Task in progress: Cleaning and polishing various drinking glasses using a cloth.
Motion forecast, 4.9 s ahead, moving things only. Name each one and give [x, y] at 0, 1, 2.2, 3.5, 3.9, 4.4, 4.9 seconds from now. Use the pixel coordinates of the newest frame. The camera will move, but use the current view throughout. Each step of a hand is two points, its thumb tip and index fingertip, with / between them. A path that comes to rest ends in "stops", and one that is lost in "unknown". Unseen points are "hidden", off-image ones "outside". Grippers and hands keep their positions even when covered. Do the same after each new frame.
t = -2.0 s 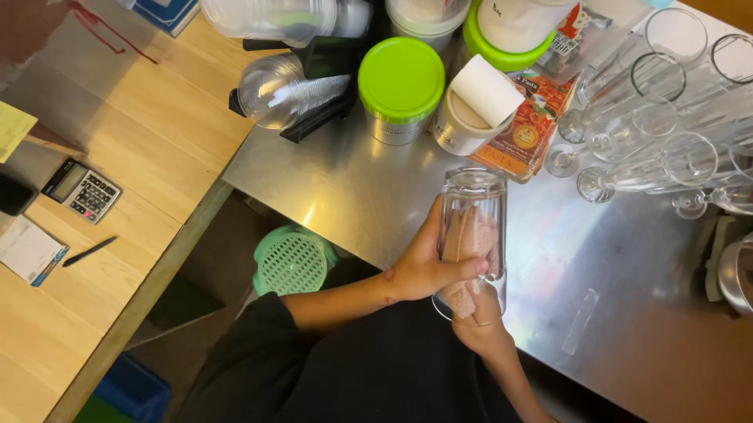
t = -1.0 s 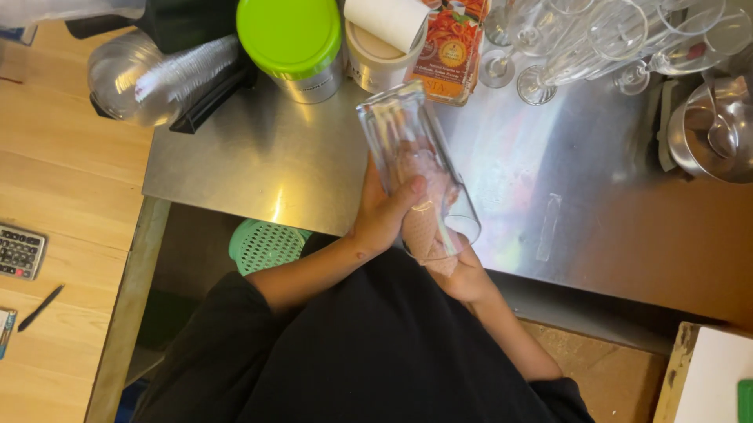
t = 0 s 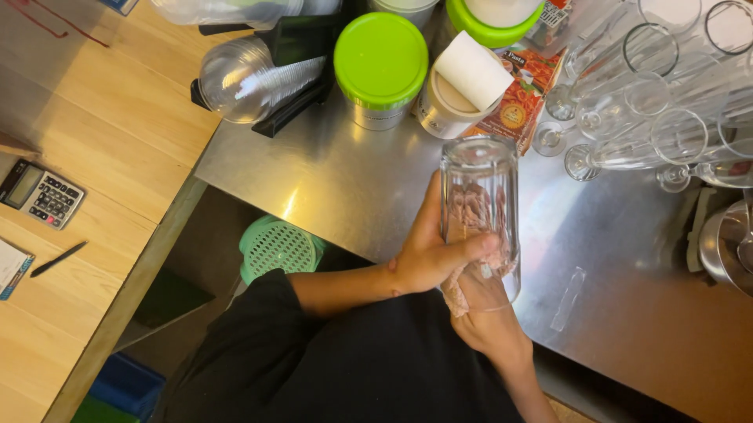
tall faceted clear glass: [480, 221] [466, 214] [445, 199] [474, 225] [464, 222] [463, 231] [470, 213]
pink textured cloth: [471, 241] [465, 242] [439, 250] [470, 229] [456, 214] [456, 255] [460, 215]
left hand: [493, 241]/[476, 162] [464, 213]/[460, 166] [442, 193]/[436, 156] [474, 239]/[470, 176] [474, 232]/[467, 183] [458, 235]/[477, 185] [483, 240]/[476, 182]
right hand: [453, 287]/[446, 276] [480, 273]/[459, 230] [429, 280]/[417, 245] [452, 251]/[445, 241] [439, 248]/[442, 230] [475, 268]/[445, 242] [441, 272]/[437, 250]

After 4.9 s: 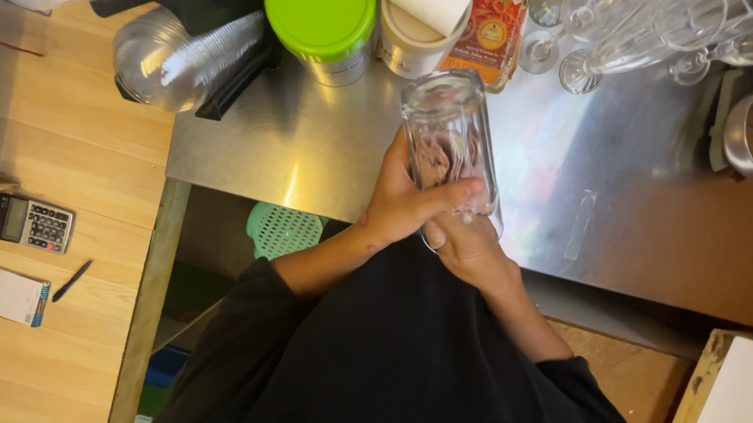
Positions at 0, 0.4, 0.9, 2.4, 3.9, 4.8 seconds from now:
tall faceted clear glass: [452, 159] [460, 168] [456, 162] [469, 179] [463, 173] [436, 149]
pink textured cloth: [447, 162] [466, 216] [458, 198] [471, 192] [465, 206] [444, 185]
left hand: [471, 186]/[453, 121] [446, 166]/[482, 125] [451, 164]/[474, 134] [473, 188]/[482, 157] [457, 177]/[479, 155] [434, 150]/[438, 122]
right hand: [437, 227]/[429, 205] [488, 229]/[456, 168] [470, 220]/[453, 178] [486, 215]/[464, 168] [492, 200]/[461, 171] [441, 235]/[433, 187]

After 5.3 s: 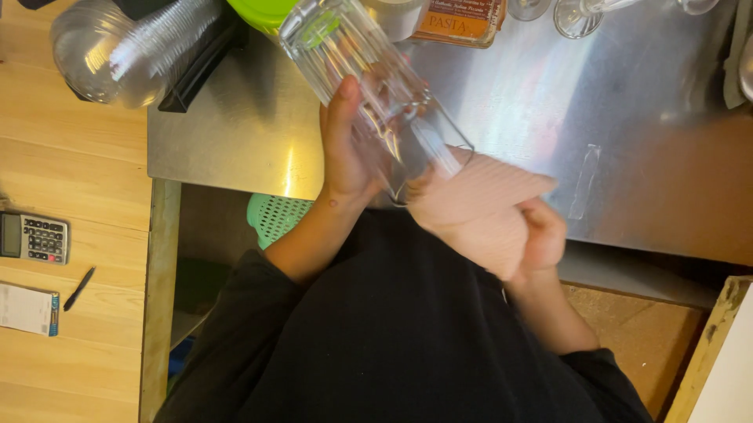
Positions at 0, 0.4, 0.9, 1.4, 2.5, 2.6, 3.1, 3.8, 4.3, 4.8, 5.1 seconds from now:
tall faceted clear glass: [376, 94] [412, 121] [426, 176] [417, 159] [409, 169] [420, 164] [408, 150] [410, 167] [401, 156] [417, 178] [390, 175]
pink textured cloth: [480, 209] [542, 195] [452, 158] [481, 137] [427, 125] [439, 105] [434, 160] [470, 118] [424, 183] [488, 108] [431, 158]
left hand: [350, 87]/[390, 61] [376, 93]/[418, 70] [430, 134]/[445, 98] [407, 120]/[426, 97] [417, 118]/[429, 83] [420, 118]/[435, 97] [379, 102]/[407, 94] [387, 116]/[414, 92] [394, 112]/[417, 84] [440, 166]/[440, 105] [397, 142]/[382, 82]
right hand: [525, 195]/[494, 175] [527, 217]/[530, 162] [439, 189]/[437, 119] [480, 174]/[464, 142] [419, 177]/[414, 101] [435, 147]/[430, 69] [434, 209]/[422, 138] [465, 161]/[449, 137] [425, 224]/[402, 179] [482, 150]/[462, 113] [433, 206]/[441, 115]

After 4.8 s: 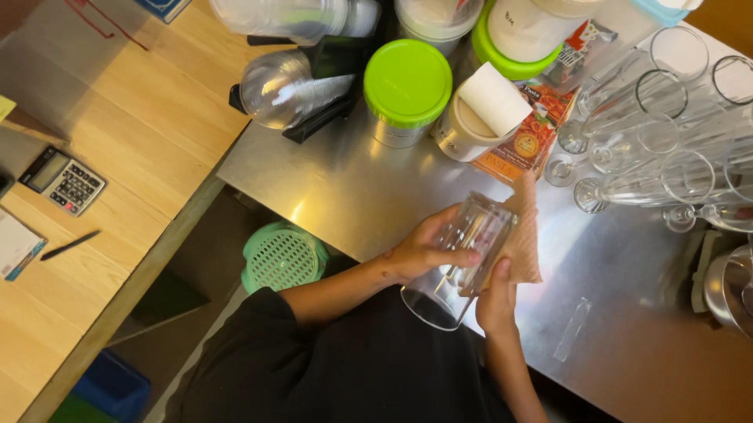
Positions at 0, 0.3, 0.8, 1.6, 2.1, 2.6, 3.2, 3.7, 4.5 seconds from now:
tall faceted clear glass: [460, 260] [437, 250] [416, 269] [559, 276] [625, 262] [683, 232] [660, 223] stops
pink textured cloth: [521, 233] [477, 250] [463, 211] [592, 271] [660, 279] [692, 291] [619, 269] [433, 260] [375, 265]
left hand: [478, 259]/[489, 216] [452, 227]/[453, 182] [416, 225]/[445, 246] [536, 249]/[543, 285] [591, 238]/[591, 277] [627, 213]/[645, 247] [542, 249]/[556, 258] [414, 264]/[424, 256] [324, 258]/[322, 244]
right hand: [508, 261]/[498, 228] [471, 285]/[492, 222] [462, 235]/[462, 187] [594, 299]/[581, 277] [668, 290]/[641, 263] [724, 313]/[701, 277] [650, 288]/[631, 265] [451, 262]/[436, 246] [393, 248]/[388, 233]

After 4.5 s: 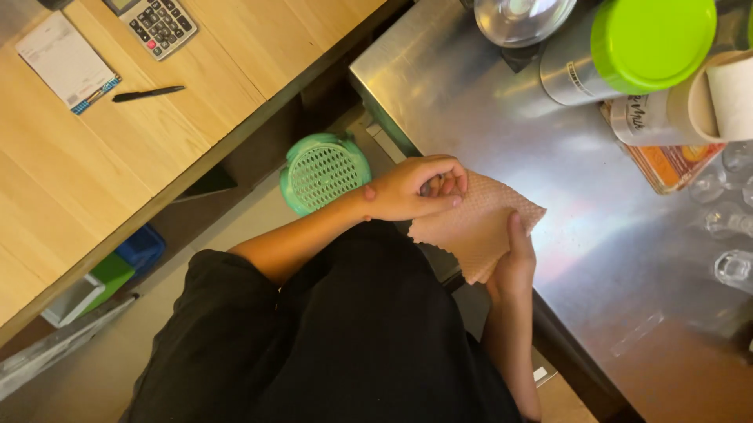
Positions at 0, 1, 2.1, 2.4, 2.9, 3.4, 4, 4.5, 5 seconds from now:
pink textured cloth: [480, 226] [349, 272] [329, 288] [332, 271] [355, 373] outside outside outside outside
left hand: [458, 205]/[460, 189] outside outside [283, 212]/[294, 196] [303, 413]/[331, 399] outside outside outside outside
right hand: [516, 217]/[500, 198] [383, 286]/[384, 261] [359, 307]/[362, 286] [347, 285]/[352, 263] [355, 412]/[359, 354] outside outside outside outside

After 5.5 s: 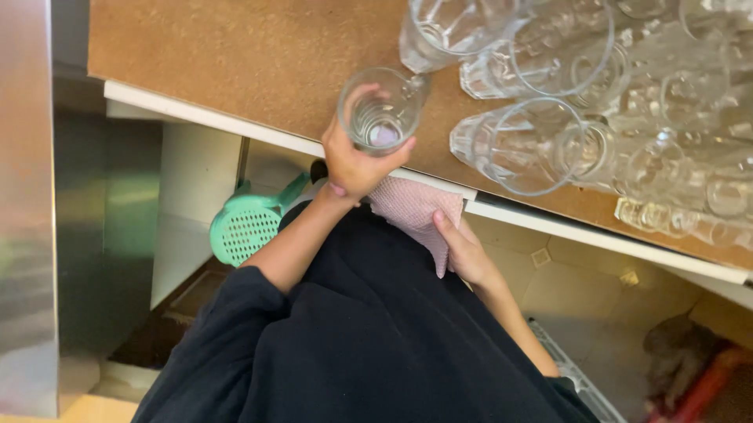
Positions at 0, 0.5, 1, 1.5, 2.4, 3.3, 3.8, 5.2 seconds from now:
pink textured cloth: [418, 214] [292, 164] outside outside outside outside outside outside
clear glass mug with handle: [380, 113] [191, 181] [156, 287] [122, 349] [16, 359] [74, 404] [82, 417] hidden
left hand: [411, 141]/[373, 86] [126, 187]/[167, 159] [86, 300]/[118, 270] [12, 370]/[93, 343] outside outside outside outside
right hand: [440, 214]/[423, 195] [308, 219]/[296, 172] [14, 338]/outside [0, 396]/[4, 395] outside outside outside outside

